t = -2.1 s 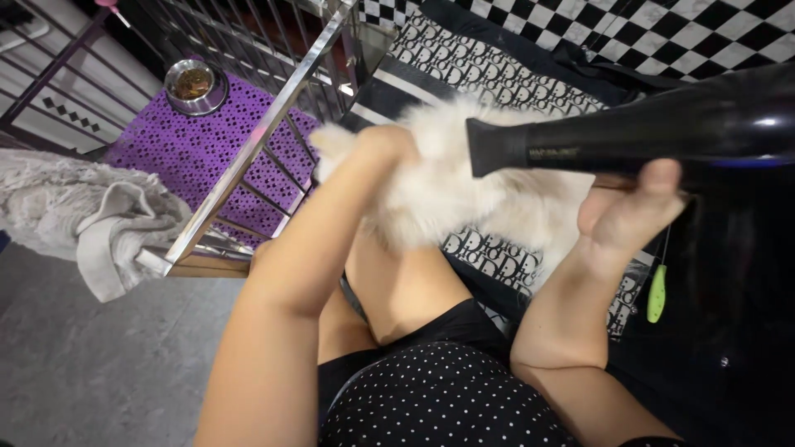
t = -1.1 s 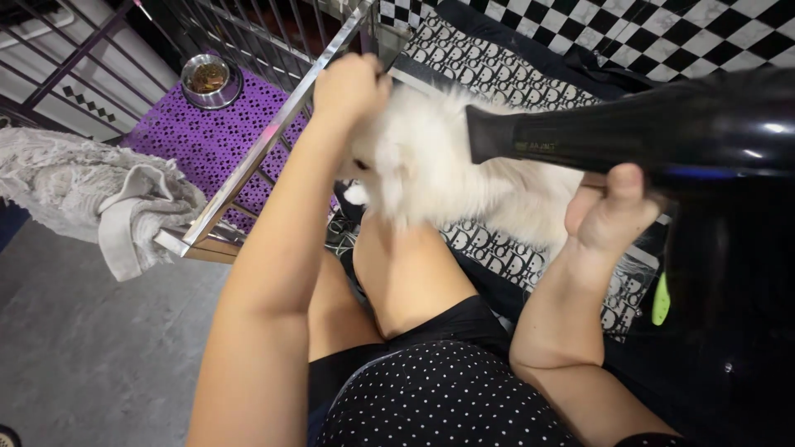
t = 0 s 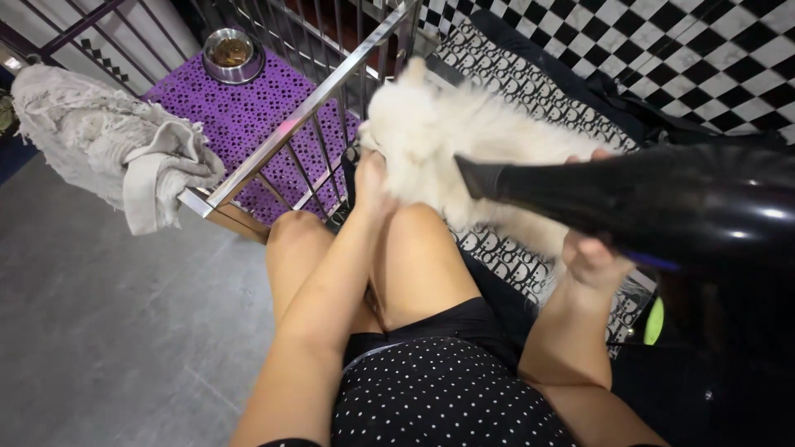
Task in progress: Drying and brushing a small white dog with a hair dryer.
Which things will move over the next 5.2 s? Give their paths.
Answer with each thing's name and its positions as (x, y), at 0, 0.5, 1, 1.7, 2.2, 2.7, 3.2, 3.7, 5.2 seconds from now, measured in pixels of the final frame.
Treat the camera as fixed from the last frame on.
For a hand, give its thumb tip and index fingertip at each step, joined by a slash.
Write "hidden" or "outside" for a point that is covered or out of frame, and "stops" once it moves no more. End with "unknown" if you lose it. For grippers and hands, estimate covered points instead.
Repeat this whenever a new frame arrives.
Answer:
black hair dryer: (671, 209) (663, 216) (694, 198) (673, 193) (692, 195) (699, 195) (718, 202) (729, 218) (787, 179)
left hand: (395, 159)/(384, 139) (421, 181)/(408, 179) (434, 167)/(440, 142) (487, 179)/(502, 141) (466, 217)/(456, 217) (441, 207)/(441, 204) (456, 223)/(445, 221) (436, 171)/(453, 165) (493, 101)/(497, 120)
right hand: (585, 243)/(640, 171) (592, 267)/(653, 169) (654, 235)/(702, 171) (632, 227)/(674, 159) (669, 232)/(704, 170) (685, 232)/(706, 173) (694, 233)/(716, 183) (741, 266)/(745, 199) (743, 218)/outside

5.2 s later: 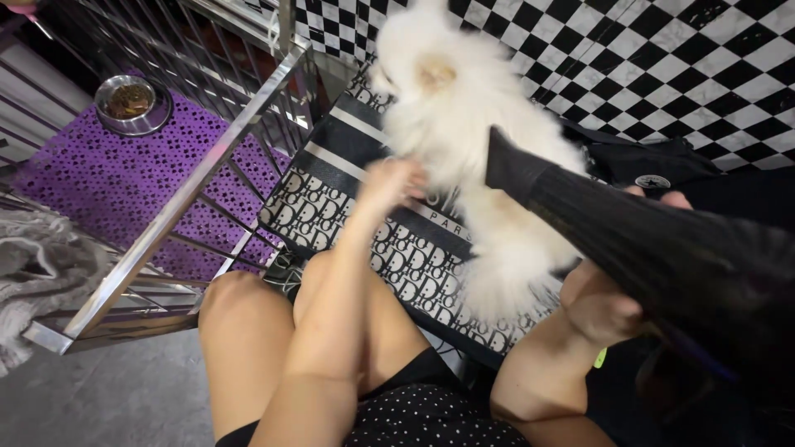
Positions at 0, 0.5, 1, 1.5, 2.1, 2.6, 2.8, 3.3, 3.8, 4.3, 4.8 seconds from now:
black hair dryer: (671, 267) (659, 265) (636, 244) (627, 254) (594, 265) (587, 270) (588, 272) (618, 260) (677, 280) (677, 266) (628, 273)
small white fluffy dog: (478, 143) (478, 143) (484, 142) (476, 144) (498, 141) (501, 141) (502, 140) (506, 144) (497, 170) (474, 165) (435, 175)
left hand: (405, 152)/(415, 165) (426, 134)/(430, 138) (445, 191)/(421, 179) (411, 121)/(418, 111) (475, 84)/(459, 73) (474, 81)/(462, 96) (483, 82)/(475, 96) (463, 122)/(453, 135) (426, 98)/(429, 79) (423, 125)/(422, 112) (400, 162)/(399, 159)
right hand: (638, 313)/(697, 227) (621, 302)/(671, 227) (564, 265)/(628, 205) (554, 276)/(614, 209) (489, 269)/(547, 200) (474, 255)/(530, 197) (479, 256)/(545, 200) (521, 265)/(594, 206) (629, 309)/(687, 249) (641, 299)/(697, 238) (566, 309)/(616, 227)

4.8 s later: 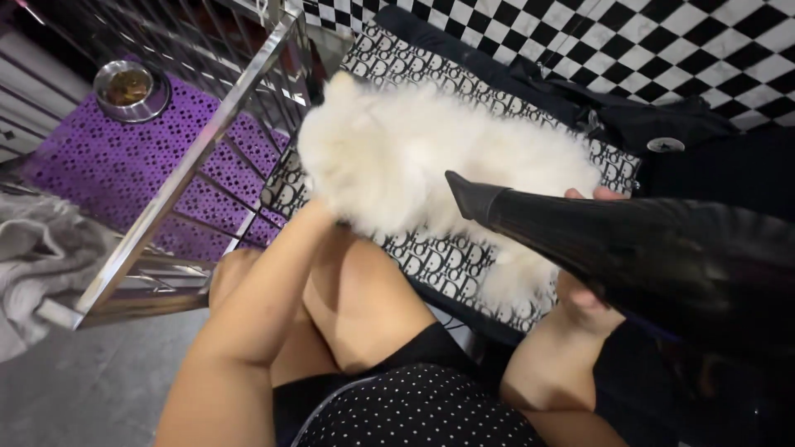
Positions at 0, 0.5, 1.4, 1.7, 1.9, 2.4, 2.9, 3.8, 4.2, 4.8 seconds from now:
black hair dryer: (652, 261) (644, 277) (553, 327) (575, 334) (578, 336) (593, 301) (633, 287) (692, 304) (705, 305) (739, 312)
small white fluffy dog: (441, 155) (437, 142) (468, 133) (468, 113) (469, 109) (465, 106) (458, 96) (451, 97) (457, 102) (461, 100)
left hand: (404, 143)/(403, 140) (383, 183)/(381, 175) (374, 141)/(369, 141) (384, 155)/(360, 152) (396, 135)/(382, 136) (378, 139)/(376, 109) (407, 159)/(362, 138) (432, 132)/(464, 104) (435, 113)/(464, 81) (442, 131)/(466, 76)
right hand: (582, 301)/(639, 208) (543, 292)/(613, 227) (454, 332)/(511, 239) (460, 325)/(512, 251) (474, 330)/(538, 244) (499, 291)/(539, 223) (523, 262)/(586, 220) (591, 276)/(670, 244) (608, 275)/(685, 250) (642, 280)/(715, 260)

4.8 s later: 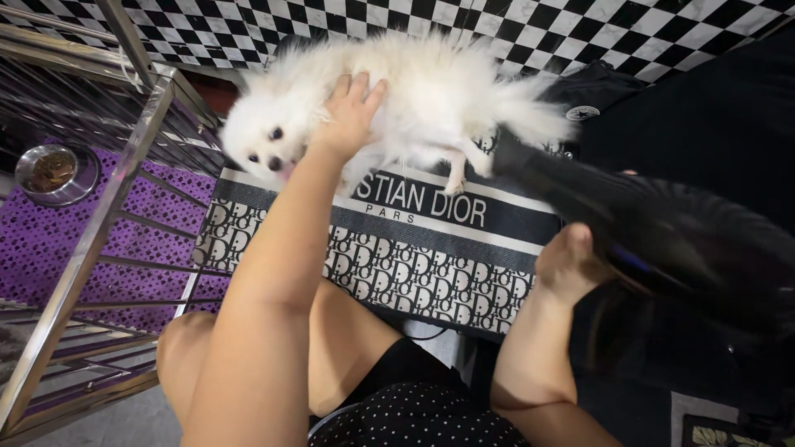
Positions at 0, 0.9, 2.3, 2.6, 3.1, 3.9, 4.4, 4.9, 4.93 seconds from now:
black hair dryer: (665, 238) (711, 251) (678, 242) (688, 240) (699, 242) (646, 257) (578, 260) (547, 259) (549, 262)
small white fluffy dog: (385, 106) (395, 104) (372, 108) (371, 107) (380, 111) (395, 101) (359, 112) (350, 119) (354, 119)
left hand: (378, 138)/(383, 82) (418, 121)/(426, 93) (405, 129)/(424, 83) (420, 130)/(435, 92) (427, 152)/(430, 138) (390, 143)/(410, 94) (326, 151)/(376, 111) (307, 154)/(320, 78) (306, 157)/(313, 78)
right hand: (575, 231)/(635, 195) (642, 240)/(683, 213) (612, 251)/(664, 200) (613, 244)/(672, 203) (629, 236)/(676, 198) (563, 249)/(616, 199) (481, 264)/(536, 194) (457, 269)/(511, 197) (453, 267)/(509, 195)

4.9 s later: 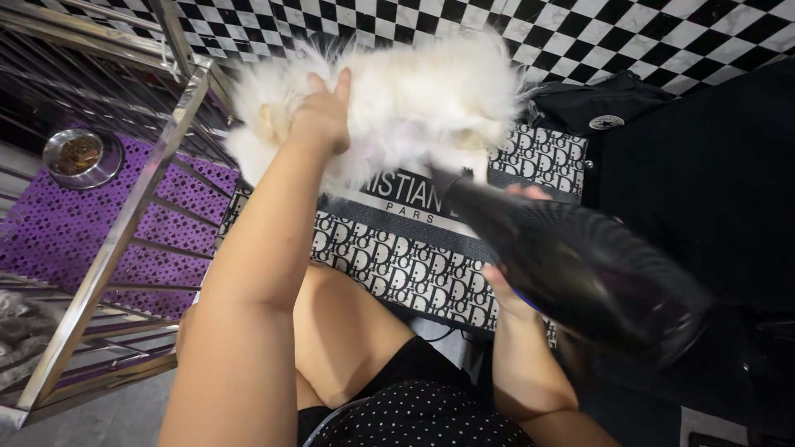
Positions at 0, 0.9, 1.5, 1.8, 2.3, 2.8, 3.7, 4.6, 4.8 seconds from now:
black hair dryer: (584, 267) (548, 270) (566, 255) (540, 249) (504, 227) (502, 231) (506, 244) (505, 265) (521, 256)
small white fluffy dog: (383, 109) (371, 113) (360, 109) (363, 109) (363, 109) (363, 109) (363, 102) (375, 105) (372, 101)
left hand: (328, 146)/(341, 66) (298, 119)/(315, 80) (337, 108)/(260, 80) (368, 167)/(350, 125) (343, 155)/(297, 149) (342, 144)/(327, 143) (297, 139)/(285, 156) (322, 118)/(297, 119) (323, 131)/(327, 113)
right hand: (481, 267)/(544, 195) (454, 282)/(502, 198) (494, 260)/(527, 188) (448, 278)/(492, 185) (406, 252)/(462, 173) (407, 253)/(459, 171) (417, 272)/(455, 181) (403, 287)/(440, 191) (417, 281)/(456, 188)

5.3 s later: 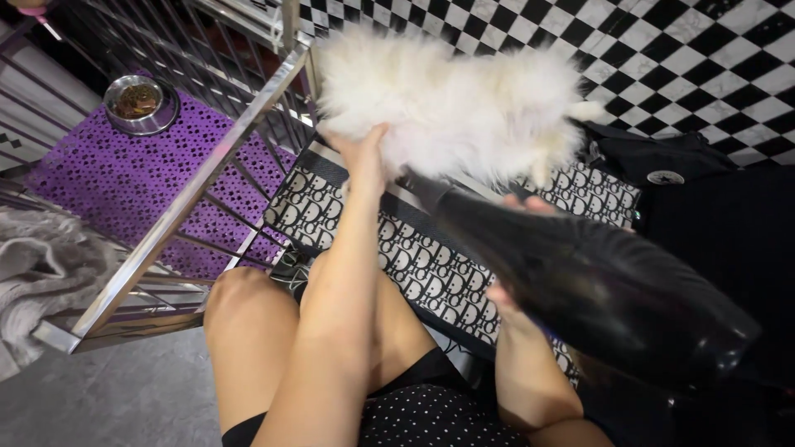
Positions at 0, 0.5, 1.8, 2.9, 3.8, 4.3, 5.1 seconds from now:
black hair dryer: (596, 283) (705, 328) outside outside outside (793, 337) outside
small white fluffy dog: (445, 109) (459, 108) (469, 114) (484, 120) (482, 114) (492, 118) (476, 112)
left hand: (381, 125)/(329, 130) (454, 175)/(470, 144) (519, 140)/(506, 124) (541, 151)/(560, 100) (503, 156)/(524, 151) (544, 140)/(530, 135) (495, 157)/(545, 128)
right hand: (491, 294)/(544, 207) (596, 301)/(675, 255) (755, 385)/outside (760, 367)/outside (757, 363)/outside (763, 367)/outside (764, 352)/(793, 311)

